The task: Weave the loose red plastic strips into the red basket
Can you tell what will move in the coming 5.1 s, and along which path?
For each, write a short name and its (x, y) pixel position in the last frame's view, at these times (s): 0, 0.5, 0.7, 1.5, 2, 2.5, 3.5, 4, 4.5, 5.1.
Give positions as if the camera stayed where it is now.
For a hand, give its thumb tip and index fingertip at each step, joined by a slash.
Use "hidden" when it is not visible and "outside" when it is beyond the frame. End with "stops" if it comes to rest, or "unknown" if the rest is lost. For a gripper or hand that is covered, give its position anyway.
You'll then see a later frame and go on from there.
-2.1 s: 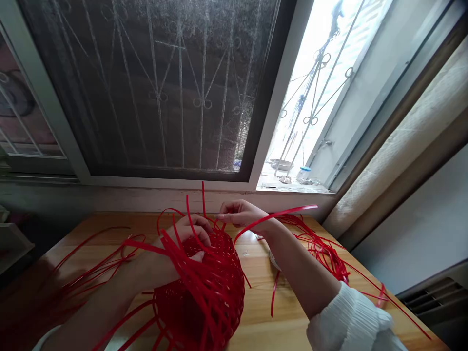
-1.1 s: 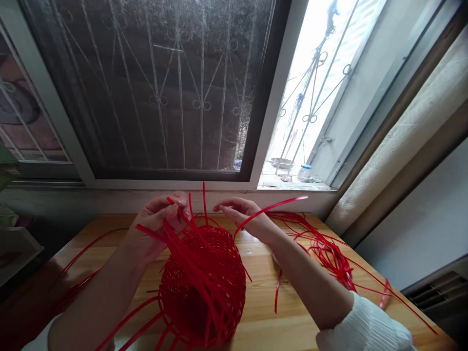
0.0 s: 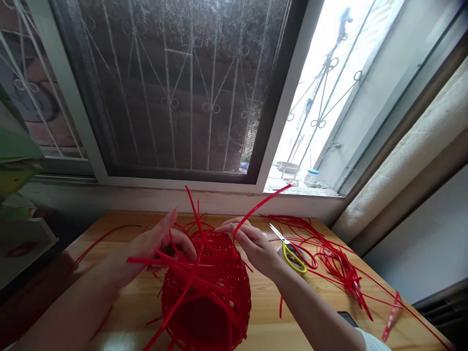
red woven plastic basket: (207, 291) (213, 287) (213, 287) (208, 279) (212, 275) (213, 275) (211, 292) stops
left hand: (181, 212)/(192, 262) (193, 210)/(190, 214) (202, 226)/(204, 218) (194, 223)/(182, 207) (197, 228)/(187, 213) (187, 229)/(179, 208) (171, 291)/(170, 287) (167, 289)/(175, 258) (177, 283)/(185, 241) (171, 279)/(181, 240)
right hand: (231, 227)/(215, 235) (235, 222)/(216, 228) (232, 229)/(220, 220) (253, 249)/(250, 247) (247, 240)/(242, 239) (245, 240)/(238, 239) (217, 218)/(202, 223) (203, 219)/(191, 233) (213, 218)/(198, 229) (217, 220)/(206, 226)

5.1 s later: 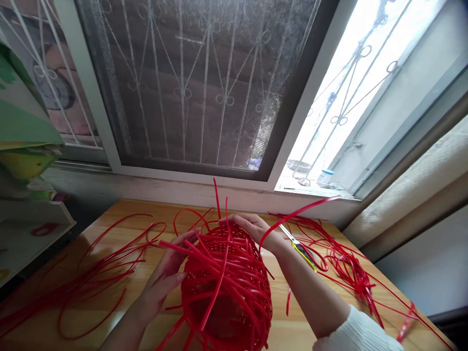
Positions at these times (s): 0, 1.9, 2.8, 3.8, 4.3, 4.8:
red woven plastic basket: (227, 287) (220, 287) (220, 281) (222, 285) (219, 283) (215, 285)
left hand: (187, 271)/(195, 233) (237, 227)/(237, 227) (243, 230)/(237, 235) (243, 229)/(239, 232) (246, 231)/(240, 235) (242, 235)/(239, 238)
right hand: (233, 216)/(219, 221) (269, 240)/(260, 235) (257, 274)/(261, 249) (270, 258)/(252, 246) (273, 258)/(247, 238) (264, 253)/(244, 234)

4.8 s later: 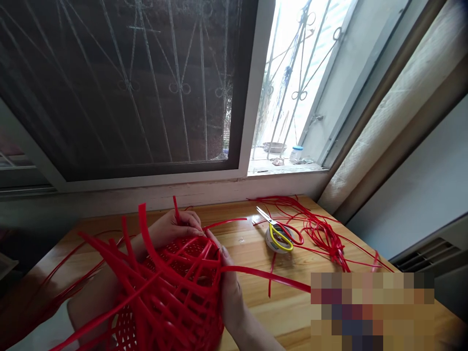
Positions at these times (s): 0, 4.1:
red woven plastic basket: (170, 297) (117, 335)
left hand: (201, 232)/(201, 236) (39, 284)/(77, 330)
right hand: (224, 247)/(207, 230) (338, 215)/(327, 237)

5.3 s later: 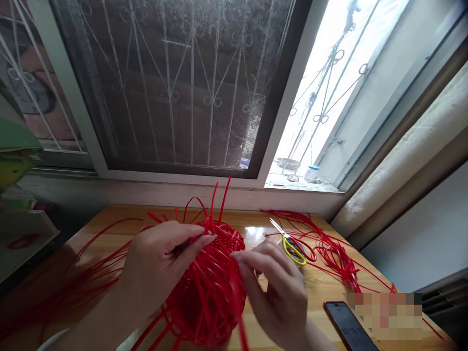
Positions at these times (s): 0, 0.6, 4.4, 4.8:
red woven plastic basket: (205, 281) (202, 282) (225, 247) (217, 247)
left hand: (208, 240)/(208, 239) (212, 232)/(212, 237) (191, 255)/(194, 259) unknown
right hand: (244, 261)/(233, 259) (244, 261)/(231, 256) (258, 247)/(246, 238) (251, 248)/(239, 239)

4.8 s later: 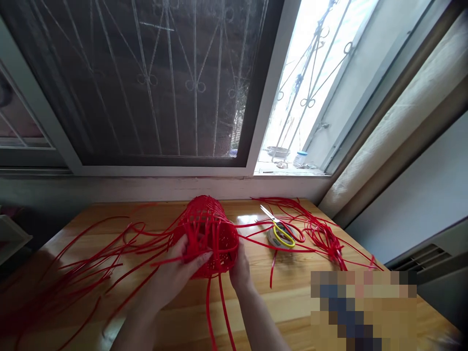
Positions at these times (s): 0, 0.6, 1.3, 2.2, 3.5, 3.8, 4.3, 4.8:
right hand: (240, 234)/(229, 228) (227, 250)/(228, 247) (215, 259)/(222, 268) (210, 281)/(214, 288) (217, 268)/(221, 279) (219, 263)/(223, 274) (221, 259)/(224, 265) (207, 260)/(213, 266)

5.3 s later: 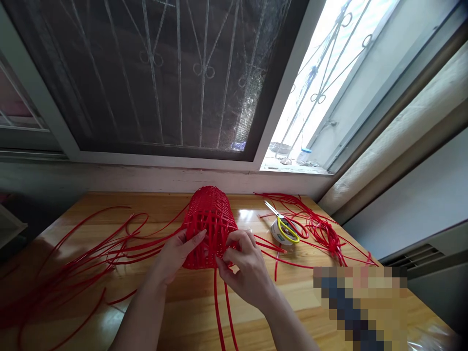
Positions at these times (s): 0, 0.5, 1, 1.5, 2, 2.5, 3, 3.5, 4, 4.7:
left hand: (207, 230)/(209, 234) (209, 231)/(207, 232) (210, 230)/(205, 231) (207, 230)/(205, 234) (209, 230)/(209, 232) (207, 230)/(210, 233) (207, 231)/(211, 230) (204, 229)/(211, 227) (202, 227)/(216, 224) (189, 226)/(205, 216)
right hand: (222, 257)/(224, 267) (226, 265)/(229, 277) (208, 279)/(215, 273) (228, 253)/(227, 260) (229, 253)/(226, 261) (228, 249)/(224, 252) (215, 249)/(215, 253) (211, 255)/(216, 250) (212, 260)/(208, 260) (223, 270)/(212, 268)

